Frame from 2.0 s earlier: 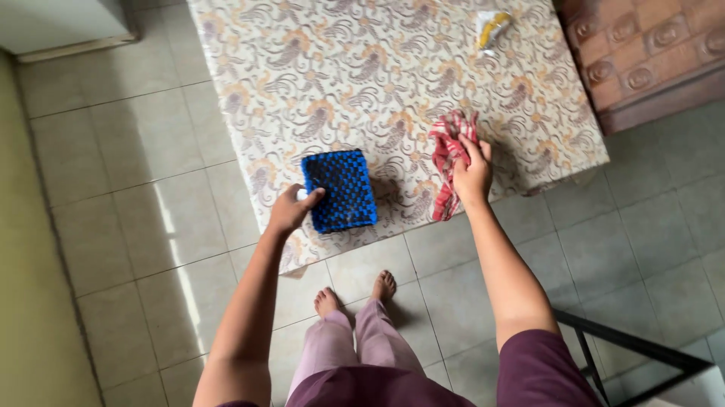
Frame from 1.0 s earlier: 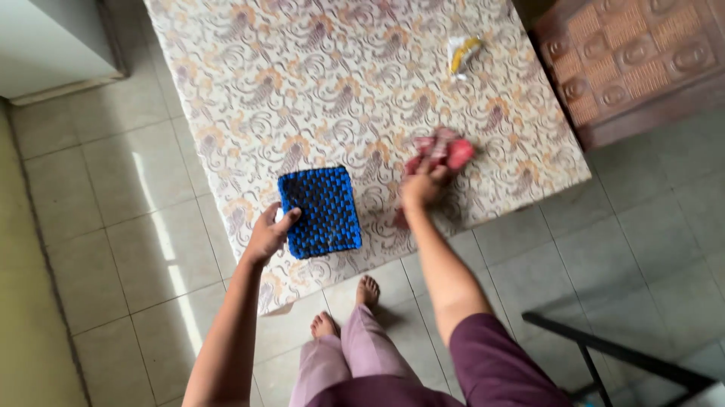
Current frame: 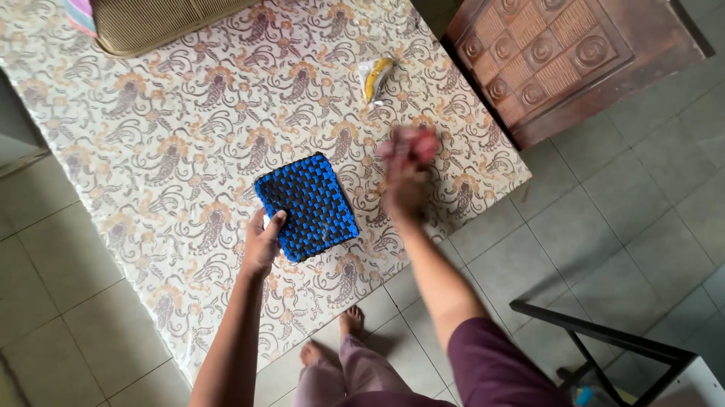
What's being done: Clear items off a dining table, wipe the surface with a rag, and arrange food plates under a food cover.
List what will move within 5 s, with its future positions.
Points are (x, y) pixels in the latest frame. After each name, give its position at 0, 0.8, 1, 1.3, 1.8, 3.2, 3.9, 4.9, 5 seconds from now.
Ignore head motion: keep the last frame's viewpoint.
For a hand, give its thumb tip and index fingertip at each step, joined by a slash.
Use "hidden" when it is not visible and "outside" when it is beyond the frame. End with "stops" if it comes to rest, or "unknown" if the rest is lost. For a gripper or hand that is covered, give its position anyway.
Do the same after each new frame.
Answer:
blue and black woven box: (306, 208) (361, 193) (340, 190) (320, 180) (376, 195) (501, 170) stops
red and white checked rag: (408, 155) (512, 160) (458, 103) (370, 125) (461, 118) (481, 123) (407, 206) (396, 196) (397, 190)
crumpled white tissue: (266, 220) (314, 195) (294, 200) (277, 195) (331, 199) (403, 176) (293, 249) hidden hidden
left hand: (282, 211)/(281, 207) (333, 192)/(330, 186) (312, 192)/(311, 188) (293, 186)/(291, 186) (349, 194)/(336, 188) (422, 172)/(402, 172) (306, 244)/(303, 241) (334, 252)/(317, 227) (334, 251)/(317, 227)
right hand: (407, 164)/(417, 164) (485, 162)/(508, 144) (435, 121)/(450, 99) (373, 129)/(365, 116) (452, 122)/(447, 124) (492, 127)/(490, 98) (404, 226)/(400, 215) (394, 216)/(388, 204) (394, 212)/(387, 201)

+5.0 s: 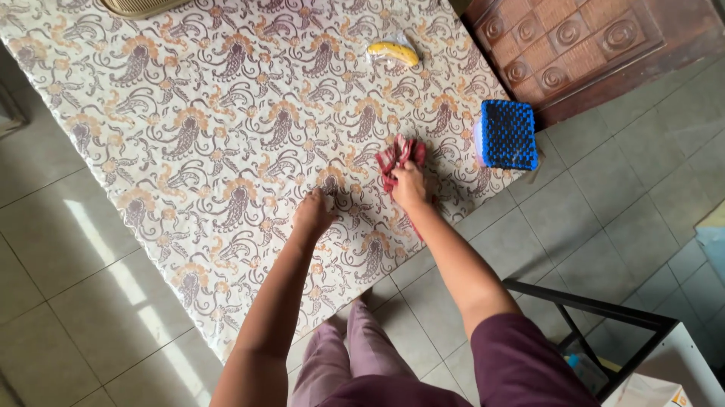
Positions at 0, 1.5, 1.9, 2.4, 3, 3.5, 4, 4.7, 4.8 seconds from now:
red and white checked rag: (401, 162) (425, 130) (371, 143) (422, 143) (468, 68) (458, 74) (426, 41) (431, 53) (452, 99)
banana in clear plastic: (393, 51) (393, 51) (393, 51) (393, 51) (388, 48) (395, 61) (232, 42) (249, 45) (259, 40)
left hand: (337, 220)/(320, 196) (340, 223)/(321, 199) (340, 219)/(323, 194) (338, 187)/(325, 177) (370, 82)/(373, 65) (362, 89)/(364, 72) (229, 88)/(209, 78) (248, 95)/(229, 83) (258, 89)/(239, 76)
right hand: (397, 184)/(391, 173) (427, 137)/(423, 133) (360, 151)/(358, 151) (410, 151)/(426, 132) (466, 74)/(476, 48) (439, 93)/(451, 63) (418, 53)/(423, 25) (427, 62)/(429, 45) (441, 102)/(450, 76)

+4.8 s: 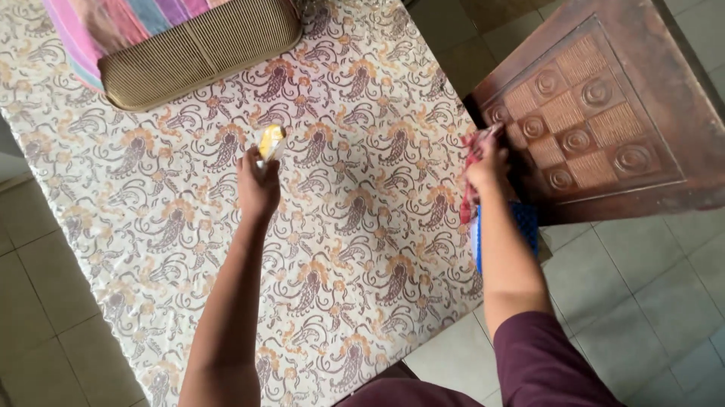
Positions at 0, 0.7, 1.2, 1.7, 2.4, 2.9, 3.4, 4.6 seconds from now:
red and white checked rag: (479, 158) (438, 186) (462, 168) (448, 209) (369, 205) (302, 201) (346, 216) (418, 129)
banana in clear plastic: (271, 141) (354, 232) (443, 245) (418, 255) (378, 270) stops
crumpled white tissue: hidden hidden hidden hidden (106, 246) (43, 203) (95, 141) (234, 78)
left hand: (275, 162)/(256, 148) (344, 235)/(346, 222) (411, 244)/(420, 225) (400, 232)/(395, 210) (115, 241)/(110, 231) (54, 201)/(52, 188) (107, 140)/(111, 129) (246, 78)/(253, 74)
right hand: (467, 161)/(478, 135) (427, 196)/(435, 170) (464, 189)/(471, 150) (451, 212)/(468, 184) (343, 219)/(367, 190) (294, 210)/(313, 177) (327, 220)/(355, 200) (397, 134)/(420, 117)

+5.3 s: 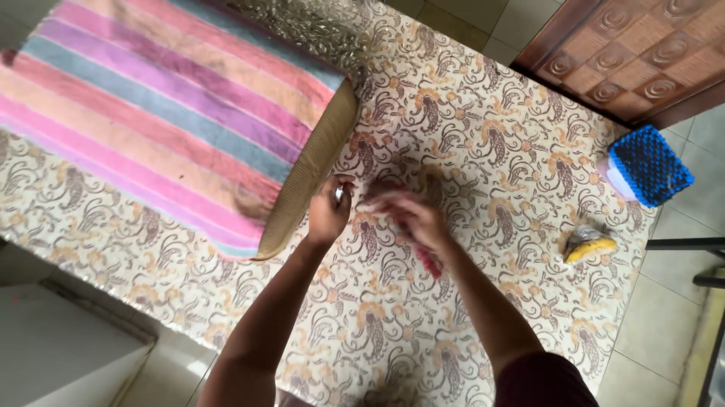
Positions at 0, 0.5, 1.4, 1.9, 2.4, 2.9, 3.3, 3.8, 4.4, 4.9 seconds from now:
red and white checked rag: (402, 215) (389, 177) (425, 240) (578, 383) (462, 311) (474, 299) (406, 219) (367, 207) (361, 302) (414, 281)
crumpled white tissue: (339, 193) (311, 242) (294, 275) (345, 305) (331, 305) (290, 306) (243, 300) (205, 304) (216, 319) (179, 342)
left hand: (346, 186)/(349, 180) (318, 236)/(323, 227) (303, 268)/(307, 260) (357, 299)/(361, 294) (342, 300)/(349, 293) (300, 298)/(305, 291) (251, 292)/(254, 283) (213, 295)/(217, 286) (226, 311)/(229, 303) (189, 332)/(191, 323)
right hand: (393, 205)/(387, 201) (388, 203)/(378, 181) (433, 242)/(425, 226) (562, 388)/(583, 368) (464, 313)/(466, 292) (448, 296)/(472, 284) (408, 235)/(409, 211) (359, 216)/(351, 207) (362, 294)/(351, 286) (397, 290)/(405, 265)

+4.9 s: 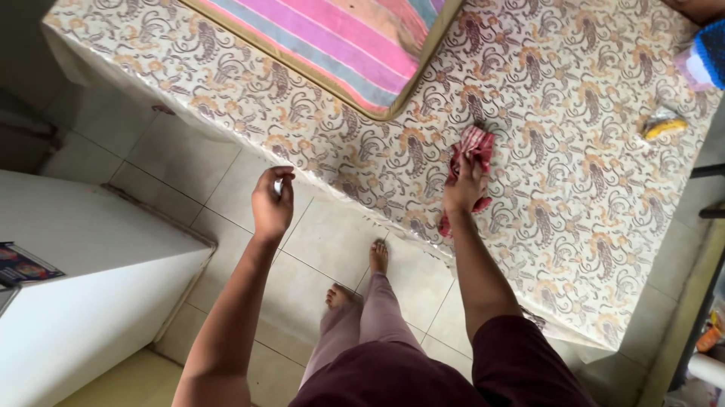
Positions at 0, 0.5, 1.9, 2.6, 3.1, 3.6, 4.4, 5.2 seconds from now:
red and white checked rag: (470, 164) (473, 156) (488, 235) (487, 234) (385, 148) (394, 146) (262, 145) (262, 145)
crumpled white tissue: (279, 187) (253, 157) hidden (251, 15) outside outside (243, 11) outside
food cover with striped cloth: (334, 40) (334, 40) outside outside outside outside outside outside
left hand: (287, 178)/(289, 170) (260, 151)/(262, 140) (286, 112)/(291, 110) outside outside outside outside outside
right hand: (452, 175)/(463, 149) (478, 153)/(480, 132) (506, 234)/(524, 219) (475, 241)/(503, 222) (366, 151)/(366, 131) (378, 142)/(392, 120) (377, 70)/(344, 46) (390, 41)/outside

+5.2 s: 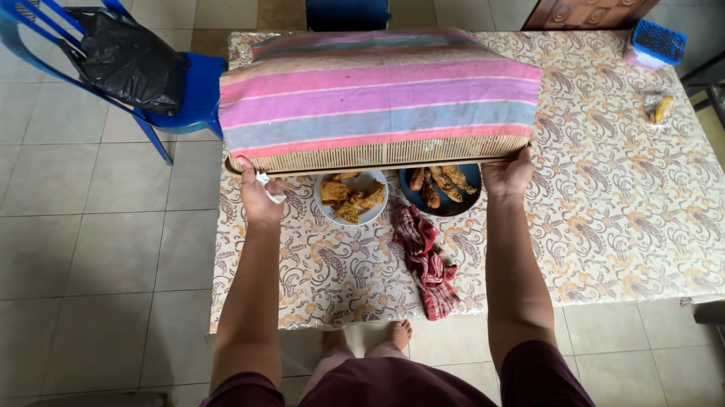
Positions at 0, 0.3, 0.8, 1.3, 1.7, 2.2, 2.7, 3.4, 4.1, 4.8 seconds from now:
crumpled white tissue: (270, 188) (221, 196) (139, 208) (171, 171) (205, 139) (221, 144) hidden hidden (243, 158) (249, 172)
food cover with striped cloth: (379, 102) (329, 88) (220, 72) (238, 56) (275, 29) (295, 34) (297, 45) (295, 50) (268, 43) (287, 47)
blue plate of fried food: (441, 185) (441, 185) (441, 185) (441, 185) (441, 185) (441, 185) (441, 185) (441, 185) (420, 165) (529, 145)
left hand: (236, 156)/(256, 159) (180, 167)/(201, 162) (74, 186)/(100, 177) (123, 145)/(144, 141) (172, 115)/(186, 115) (208, 126)/(205, 119) (219, 144)/(216, 147) (228, 140)/(223, 141) (235, 135)/(236, 130) (237, 149)/(238, 143)
right hand: (527, 145)/(509, 123) (498, 119)/(478, 96) (401, 57)/(380, 46) (384, 54)/(375, 48) (408, 57)/(396, 45) (418, 73)/(406, 70) (416, 85)/(408, 86) (442, 100)/(440, 102) (445, 201)/(440, 199) (527, 186)/(525, 180)

